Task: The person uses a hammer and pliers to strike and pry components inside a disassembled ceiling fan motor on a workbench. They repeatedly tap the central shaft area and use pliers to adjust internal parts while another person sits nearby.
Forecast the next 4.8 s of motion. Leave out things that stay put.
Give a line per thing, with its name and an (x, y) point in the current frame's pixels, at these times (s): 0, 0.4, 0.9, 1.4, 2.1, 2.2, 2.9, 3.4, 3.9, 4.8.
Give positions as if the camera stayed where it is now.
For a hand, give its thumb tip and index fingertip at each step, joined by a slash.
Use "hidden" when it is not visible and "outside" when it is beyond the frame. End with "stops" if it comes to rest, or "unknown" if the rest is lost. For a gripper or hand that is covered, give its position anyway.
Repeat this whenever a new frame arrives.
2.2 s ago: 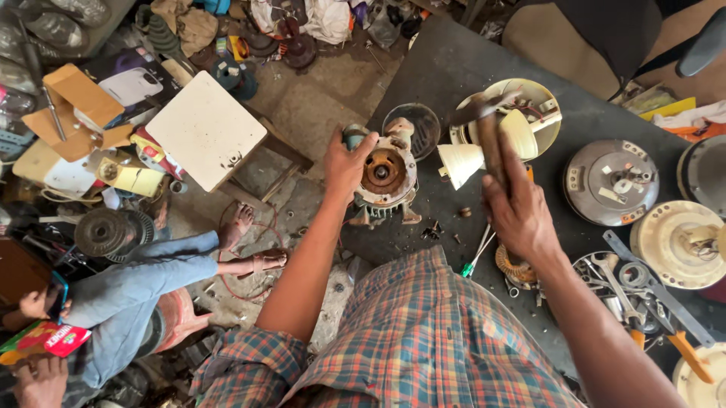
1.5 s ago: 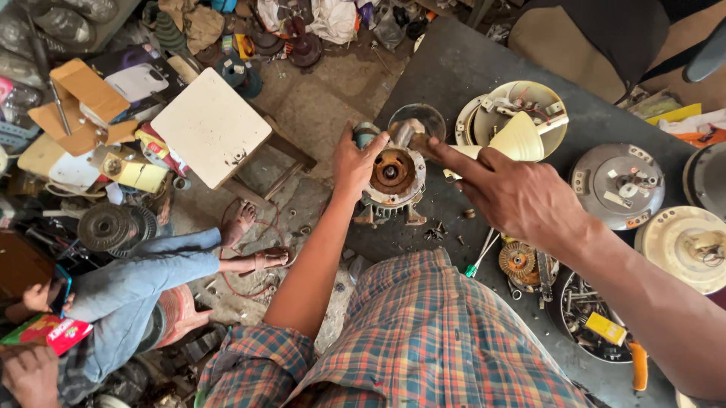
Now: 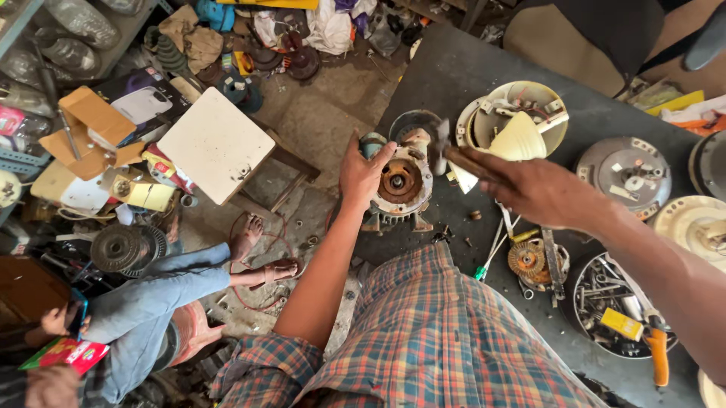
wooden-handled hammer: (465, 161) (487, 120) (514, 185) (488, 243) (484, 230) stops
rusty open motor housing: (399, 184) (398, 183) (397, 179) (384, 178) (382, 180) (380, 180) (380, 184) (395, 177) (388, 180) (388, 180)
orange and grey hacksaw blade: (552, 261) (552, 261) (552, 261) (552, 261) (552, 261) (552, 261) (670, 235) (595, 220) (547, 229) (547, 229)
small dark metal ring: (475, 215) (475, 215) (475, 215) (475, 215) (475, 215) (475, 215) (475, 215) (475, 215) (486, 216) (512, 217)
left hand: (395, 143)/(354, 128) (396, 146)/(355, 129) (393, 140)/(366, 130) (383, 137)/(365, 121) (376, 139)/(349, 123) (377, 141)/(350, 125) (369, 142)/(342, 136) (363, 162)/(352, 149) (321, 229)/(317, 224) (329, 274)/(330, 272)
right hand: (485, 184)/(475, 141) (497, 153)/(490, 121) (518, 221)/(527, 187) (503, 269)/(511, 244) (595, 287)/(599, 274) (600, 287)/(604, 274) (573, 273)/(577, 259) (545, 255)/(542, 242) (444, 215)/(439, 199) (528, 227)/(512, 203)

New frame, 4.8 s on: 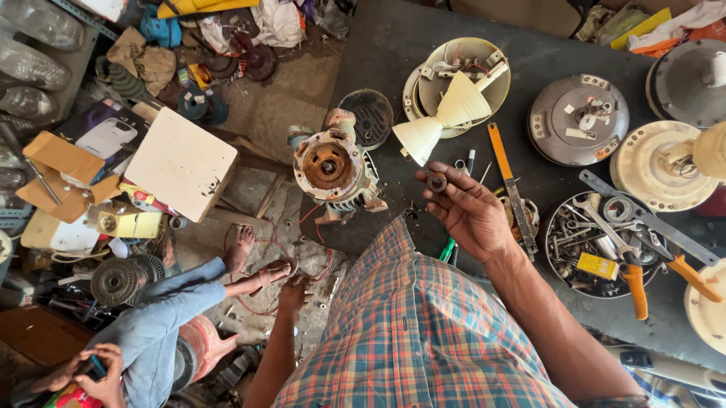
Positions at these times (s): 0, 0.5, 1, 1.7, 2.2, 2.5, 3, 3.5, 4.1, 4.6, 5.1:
red-handled pliers: hidden hidden hidden hidden hidden hidden hidden hidden hidden (60, 310) (98, 314)
small dark metal ring: (437, 181) (409, 202) (408, 198) (407, 192) (427, 191) hidden hidden hidden hidden hidden hidden
left hand: (308, 274)/(311, 272) (288, 290)/(269, 285) (105, 324)/(87, 338) (304, 277)/(306, 274) (312, 284)/(310, 281) (318, 279)/(318, 276) (316, 281)/(313, 279) (302, 282)/(303, 278) (203, 303)/(193, 306) (101, 324)/(102, 339) (123, 287)/(123, 293)
right hand: (453, 187)/(436, 167) (420, 213)/(414, 195) (412, 220)/(411, 205) (408, 199)/(406, 185) (424, 201)/(425, 183) (433, 218)/(430, 215) (438, 215)/(430, 206) (439, 226)/(436, 213) (427, 232)/(424, 221) (400, 242)/(396, 232) (388, 242)/(388, 229)

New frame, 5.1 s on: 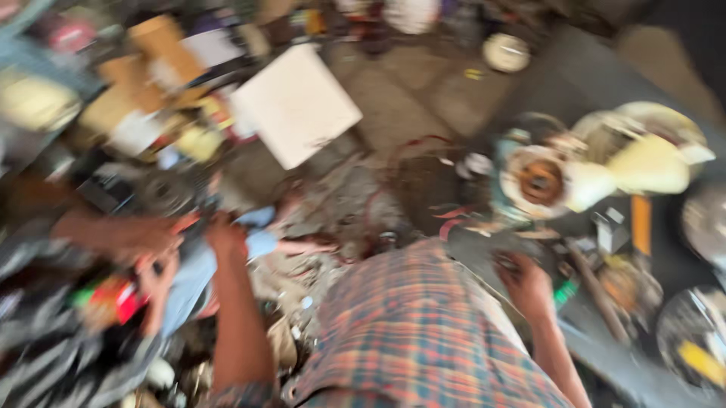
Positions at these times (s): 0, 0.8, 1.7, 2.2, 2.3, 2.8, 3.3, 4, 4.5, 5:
red-handled pliers: (193, 221) (526, 189) (539, 251) (554, 239) (550, 234) (552, 240) (576, 244) (576, 235) (550, 243) (535, 241)
left hand: (223, 206)/(222, 211) (515, 205)/(522, 142) (540, 172)/(528, 127) (531, 165)/(533, 127) (531, 165)/(536, 125) (529, 168)/(541, 120) (527, 170)/(551, 122) stops
right hand: (499, 267)/(500, 254) (488, 242)/(493, 192) (524, 282)/(521, 270) (548, 273)/(539, 247) (546, 273)/(526, 243) (551, 280)/(528, 273) (599, 273)/(547, 266) (603, 255)/(566, 254) (557, 277)/(525, 270) (533, 283)/(491, 250)

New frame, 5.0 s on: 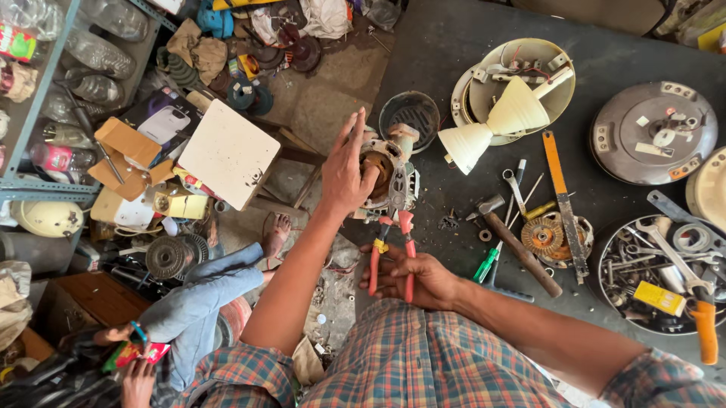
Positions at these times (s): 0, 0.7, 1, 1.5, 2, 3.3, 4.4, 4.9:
red-handled pliers: (395, 229) (411, 231) (395, 230) (394, 230) (397, 229) (435, 211) (458, 214) (455, 172)
left hand: (367, 160)/(359, 110) (369, 161)/(358, 110) (369, 160)/(358, 109) (372, 160)/(358, 108) (371, 158)/(348, 109) (372, 157)/(348, 108) (382, 166)/(367, 115) (383, 172)/(360, 113)
right hand: (395, 273)/(363, 249) (420, 273)/(392, 258) (399, 277)/(364, 250) (409, 285)/(365, 246) (405, 277)/(369, 247) (456, 238)/(439, 234) (494, 224)/(483, 243) (484, 160)/(476, 168)

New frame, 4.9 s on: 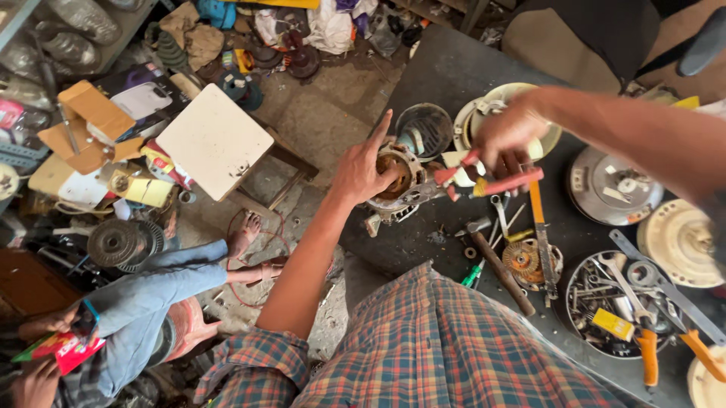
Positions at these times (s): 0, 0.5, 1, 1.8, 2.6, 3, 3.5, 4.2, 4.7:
red-handled pliers: (465, 178) (493, 243) (502, 244) stops
left hand: (394, 169)/(387, 107) (391, 158)/(375, 108) (384, 151)/(373, 112) (385, 149)/(373, 109) (385, 148)/(375, 108) (386, 149)/(376, 110) (380, 138)/(375, 110) (337, 144)/(360, 126) (341, 144)/(361, 127)
right hand: (489, 173)/(477, 181) (500, 265)/(502, 248) (400, 199)/(406, 180) (410, 194)/(409, 173) (407, 201)/(410, 170) (408, 201)/(408, 170) (409, 197)/(411, 171) (411, 198)/(406, 173) (408, 198)/(405, 175)

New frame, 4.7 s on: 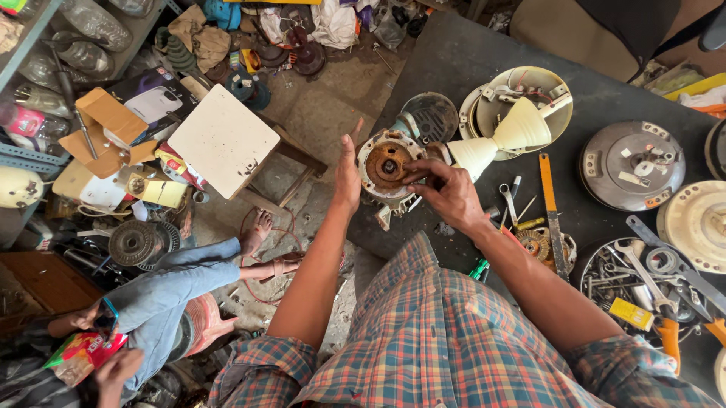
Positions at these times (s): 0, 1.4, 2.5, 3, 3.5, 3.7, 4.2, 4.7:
rusty open motor housing: (392, 169) (392, 170) (401, 184) (403, 190) (403, 190) (403, 194) stops
orange and grey hacksaw blade: (554, 218) (554, 218) (566, 217) (569, 304) (492, 272) (492, 275) (512, 316) (495, 286)
left hand: (340, 138)/(361, 121) (383, 153)/(368, 123) (394, 178)/(376, 131) (394, 186)/(383, 128) (407, 137)/(414, 114) (414, 138)/(416, 120) (408, 147)/(428, 137) (407, 147)/(432, 127)
right hand: (410, 189)/(406, 166) (448, 200)/(445, 189) (566, 256)/(572, 247) (508, 250)/(509, 238) (507, 256)/(506, 244) (480, 252)/(499, 232) (452, 226)/(463, 202) (438, 217)/(446, 192)

